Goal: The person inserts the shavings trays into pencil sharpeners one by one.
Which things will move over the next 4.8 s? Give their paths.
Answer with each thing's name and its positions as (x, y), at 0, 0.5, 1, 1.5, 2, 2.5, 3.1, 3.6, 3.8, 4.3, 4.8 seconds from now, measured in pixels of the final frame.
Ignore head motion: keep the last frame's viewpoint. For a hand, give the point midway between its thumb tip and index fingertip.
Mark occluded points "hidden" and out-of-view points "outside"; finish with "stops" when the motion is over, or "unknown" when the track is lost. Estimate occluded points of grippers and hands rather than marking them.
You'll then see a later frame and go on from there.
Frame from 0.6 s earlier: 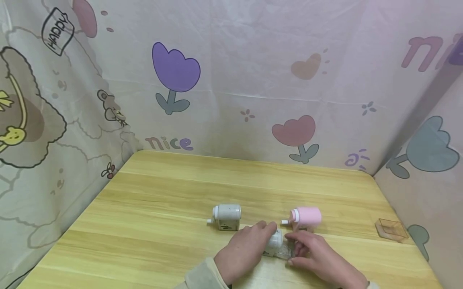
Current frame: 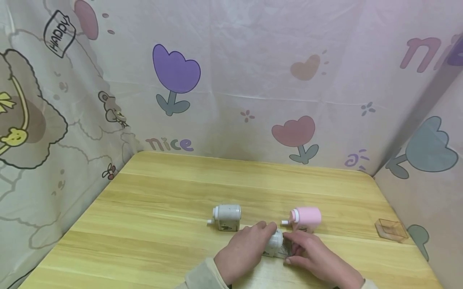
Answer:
right hand: (281, 251) (280, 250) (277, 252) (275, 253) (275, 250) (275, 249) (274, 249) (273, 246) (272, 246) (270, 245) (269, 245)

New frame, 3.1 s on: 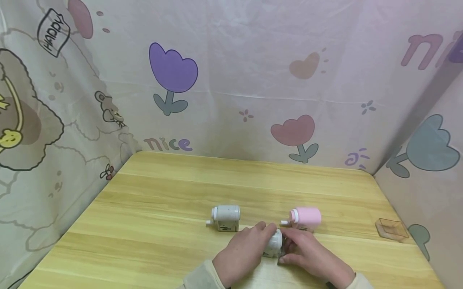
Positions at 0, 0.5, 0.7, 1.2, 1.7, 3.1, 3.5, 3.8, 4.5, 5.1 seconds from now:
gray pencil sharpener: (271, 243) (272, 243) (272, 243) (272, 243) (272, 243) (272, 243) (270, 230) (270, 225) (270, 221) (266, 220)
left hand: (262, 245) (262, 243) (262, 242) (265, 240) (265, 240) (263, 241) (260, 231) (261, 224) (265, 220) (268, 264)
right hand: (273, 251) (272, 247) (272, 247) (269, 246) (268, 246) (267, 247) (294, 241) (322, 233) (373, 221) (375, 233)

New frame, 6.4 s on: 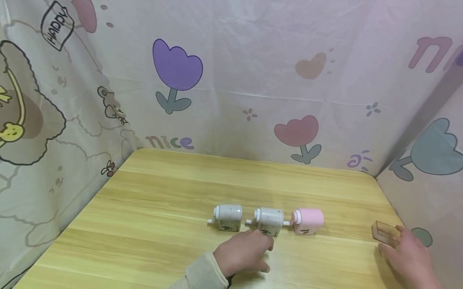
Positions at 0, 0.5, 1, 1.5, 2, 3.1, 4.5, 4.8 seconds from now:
clear amber shavings tray: (387, 234) (383, 234) (377, 236) (367, 237) (356, 242) (340, 253) (328, 261) (327, 262)
left hand: (265, 267) (263, 267) (262, 267) (261, 267) (262, 268) (261, 267) (296, 243) (304, 229)
right hand: (389, 236) (385, 234) (380, 237) (368, 239) (358, 247) (340, 258) (329, 266) (328, 267)

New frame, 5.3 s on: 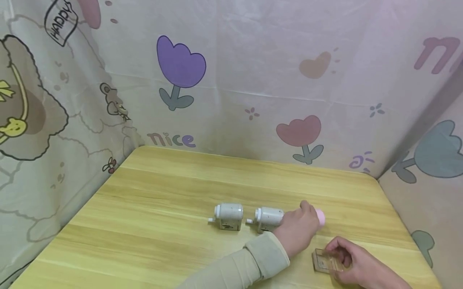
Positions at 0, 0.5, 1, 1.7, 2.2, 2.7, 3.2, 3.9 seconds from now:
pink pencil sharpener: (316, 220) (318, 221) (324, 222) (290, 261) (288, 258) (287, 254) stops
left hand: (305, 222) (307, 224) (310, 226) (277, 265) (272, 261) (271, 256) stops

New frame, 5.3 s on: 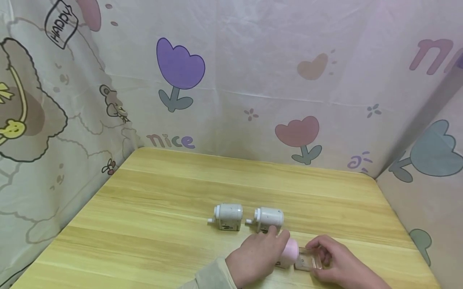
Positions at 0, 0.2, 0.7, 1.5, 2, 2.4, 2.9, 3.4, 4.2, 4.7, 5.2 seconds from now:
clear amber shavings tray: (308, 260) (307, 260) (302, 261) (300, 263) (299, 262) (298, 263) (297, 263) (296, 264) hidden hidden hidden
right hand: (308, 265) (308, 265) (303, 265) (298, 266) (298, 263) (294, 263) (292, 265) (290, 264) (287, 257) (283, 258) (281, 259)

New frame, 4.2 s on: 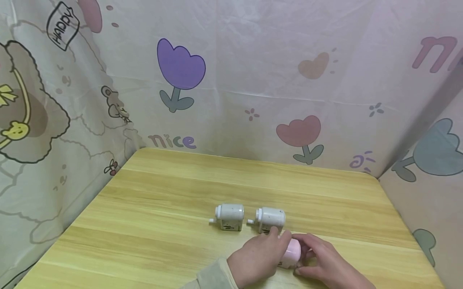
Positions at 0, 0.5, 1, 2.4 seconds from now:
pink pencil sharpener: (289, 254) (289, 253) (289, 254) (320, 230)
left hand: (277, 255) (277, 254) (277, 255) (306, 232)
right hand: (288, 258) (284, 258) (283, 260) (323, 246)

